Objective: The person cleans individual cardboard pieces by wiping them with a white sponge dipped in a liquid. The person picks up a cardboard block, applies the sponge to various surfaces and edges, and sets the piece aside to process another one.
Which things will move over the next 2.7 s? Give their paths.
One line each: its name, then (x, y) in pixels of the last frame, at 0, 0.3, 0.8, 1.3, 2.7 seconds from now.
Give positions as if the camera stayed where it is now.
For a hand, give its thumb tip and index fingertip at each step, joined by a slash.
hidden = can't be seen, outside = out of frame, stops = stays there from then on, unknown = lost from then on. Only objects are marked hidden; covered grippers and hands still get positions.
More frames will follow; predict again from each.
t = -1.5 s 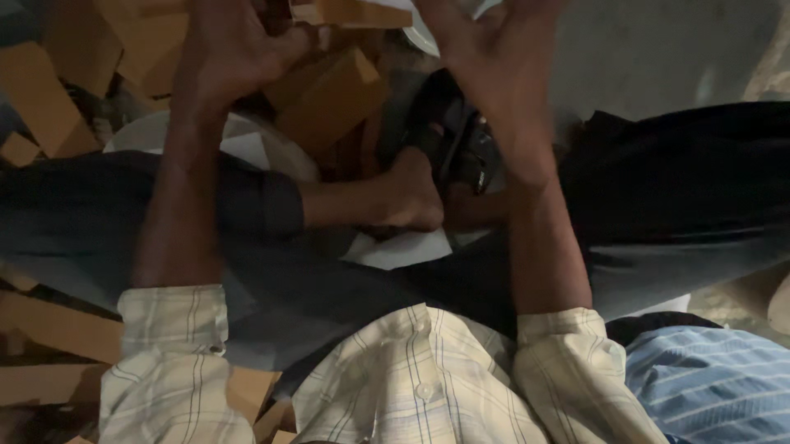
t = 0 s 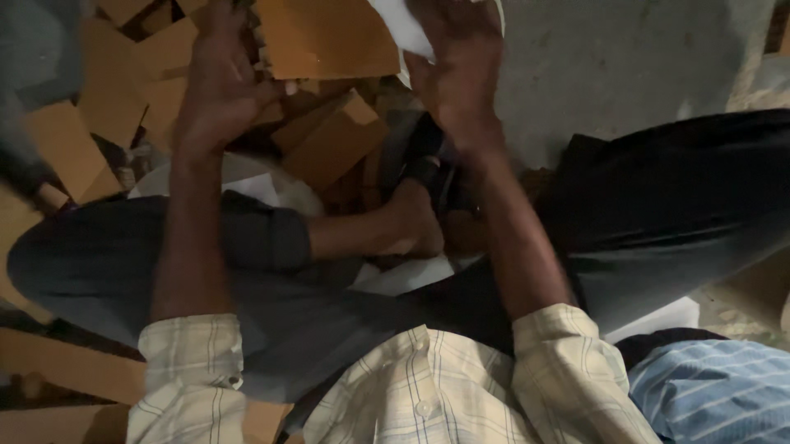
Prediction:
brown cardboard block: (327, 37) (326, 39) (325, 40) (327, 49) (331, 54)
white sponge: (402, 25) (402, 40) (402, 27) (373, 42) (397, 60)
left hand: (300, 80)/outside (299, 84)/outside (297, 89)/outside (282, 86)/(266, 10) (309, 88)/(276, 23)
right hand: (404, 40)/(411, 2) (417, 68)/(413, 28) (416, 59)/(410, 21) (374, 56)/(379, 22) (441, 66)/(408, 47)

